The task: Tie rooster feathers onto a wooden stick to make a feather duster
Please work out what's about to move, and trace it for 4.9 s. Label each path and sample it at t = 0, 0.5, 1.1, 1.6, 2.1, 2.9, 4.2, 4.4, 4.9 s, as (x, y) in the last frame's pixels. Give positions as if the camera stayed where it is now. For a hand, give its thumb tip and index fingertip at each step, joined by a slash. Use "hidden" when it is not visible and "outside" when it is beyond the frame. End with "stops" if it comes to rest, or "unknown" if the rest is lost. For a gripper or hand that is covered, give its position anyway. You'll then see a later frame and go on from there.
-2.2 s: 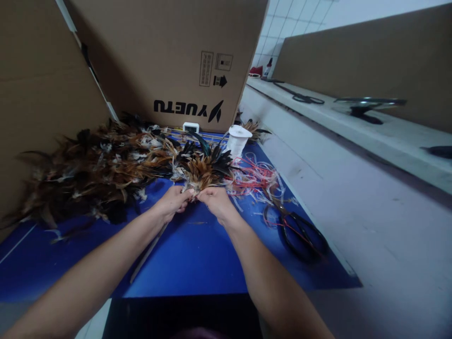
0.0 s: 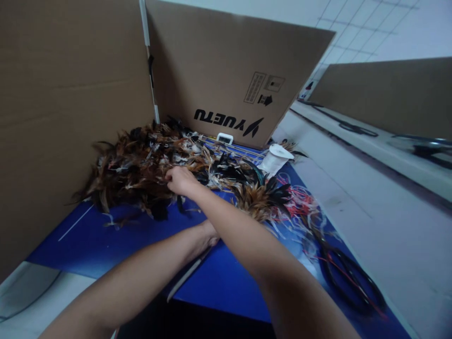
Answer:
small tuft of brown feathers: (167, 175) (220, 182) (243, 201) (239, 210) (238, 210) hidden hidden hidden hidden
right hand: (170, 184)/(166, 181) (228, 177)/(219, 173) (253, 196)/(244, 197) (252, 220)/(247, 218) (250, 220)/(247, 217) (262, 178)/(258, 179) (252, 211)/(247, 214) (248, 213)/(243, 217) (245, 215)/(241, 218)

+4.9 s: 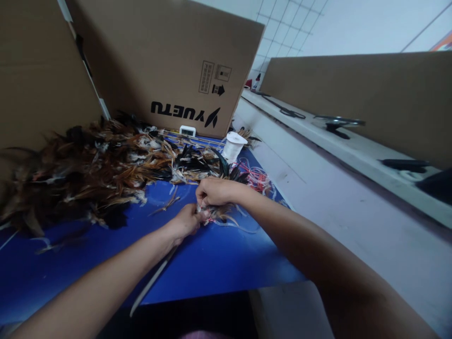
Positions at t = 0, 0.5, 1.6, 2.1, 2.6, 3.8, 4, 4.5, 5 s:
feather duster on wooden stick: (210, 209) (208, 211) (210, 193) (210, 190) (203, 181) (210, 180) (211, 180) (211, 179) (218, 181)
left hand: (215, 211)/(207, 214) (212, 210)/(206, 214) (208, 204)/(202, 211) (203, 205)/(202, 210) (192, 201)/(194, 199) (200, 195)/(201, 187) (199, 192)/(199, 186) (200, 192)/(200, 186) (205, 197)/(208, 189)
right hand: (205, 204)/(202, 207) (204, 203)/(201, 204) (212, 213)/(216, 225) (205, 206)/(206, 214) unknown

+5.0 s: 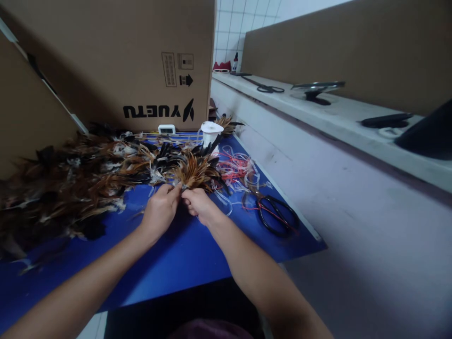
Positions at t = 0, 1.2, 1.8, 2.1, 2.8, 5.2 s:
left hand: (178, 195)/(182, 186) (186, 186)/(178, 180) (184, 191)/(181, 189) (182, 193)/(179, 192) (178, 195)/(179, 196) unknown
right hand: (182, 194)/(186, 199) (183, 183)/(182, 195) (181, 190)/(185, 201) (181, 194)/(188, 201) (181, 194)/(188, 198) (195, 175)/(194, 177)

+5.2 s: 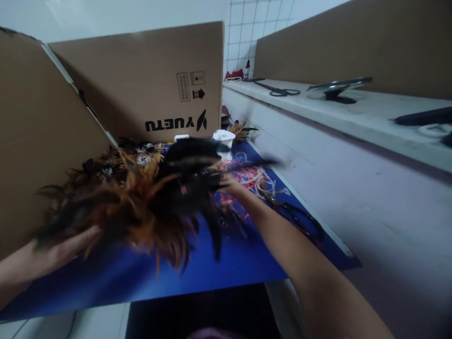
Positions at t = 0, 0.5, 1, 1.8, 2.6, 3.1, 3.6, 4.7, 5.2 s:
feather duster on wooden stick: hidden (160, 181) (169, 186) (182, 184) (186, 175) (184, 178) (188, 179) (186, 174) (185, 180)
white binding string: hidden hidden (207, 196) (215, 197) (218, 194) (216, 193) hidden (219, 192) (220, 193)
right hand: (207, 181)/(207, 183) (166, 216)/(163, 207) (171, 205)/(170, 206) (179, 200)/(181, 208) (180, 193)/(181, 197) (178, 195)/(180, 201) unknown

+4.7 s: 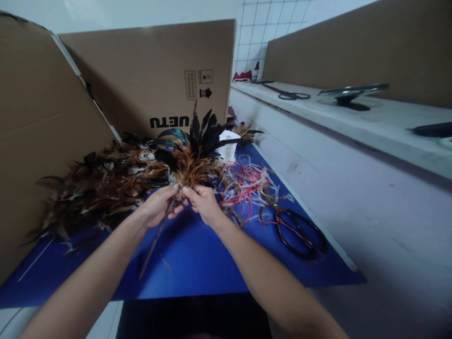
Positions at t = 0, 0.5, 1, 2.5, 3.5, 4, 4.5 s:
feather duster on wooden stick: (188, 173) (187, 179) (184, 181) (184, 179) (155, 169) (173, 180) hidden
white binding string: (220, 194) (221, 194) (220, 194) (220, 195) (203, 180) (197, 198) (197, 198)
left hand: (182, 187)/(186, 195) (184, 192)/(184, 197) (183, 193)/(180, 201) (180, 191)/(180, 201) (156, 181)/(161, 189) (172, 189)/(175, 200) unknown
right hand: (184, 187)/(184, 198) (185, 193)/(188, 202) (184, 195)/(187, 202) (181, 194)/(184, 200) (252, 175)/(258, 178) (246, 176)/(248, 178) (96, 236)/(96, 237)

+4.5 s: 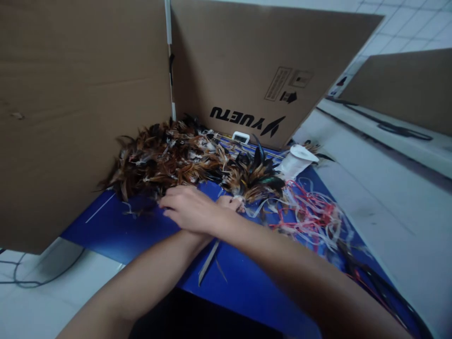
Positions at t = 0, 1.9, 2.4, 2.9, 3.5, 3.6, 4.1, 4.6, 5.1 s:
feather duster on wooden stick: hidden hidden (246, 190) (249, 187) (251, 187) (250, 187) (254, 187) stops
small tuft of dark feathers: hidden (155, 210) (164, 201) (259, 218) (248, 226) (252, 226) (254, 208) (252, 203) hidden
right hand: (167, 211)/(164, 211) (182, 190)/(181, 192) (162, 197)/(165, 198) (258, 207)/(260, 205) (258, 240)/(257, 243) (262, 239)/(264, 245) (253, 207)/(255, 205) (250, 201)/(254, 205) (249, 200)/(256, 207)

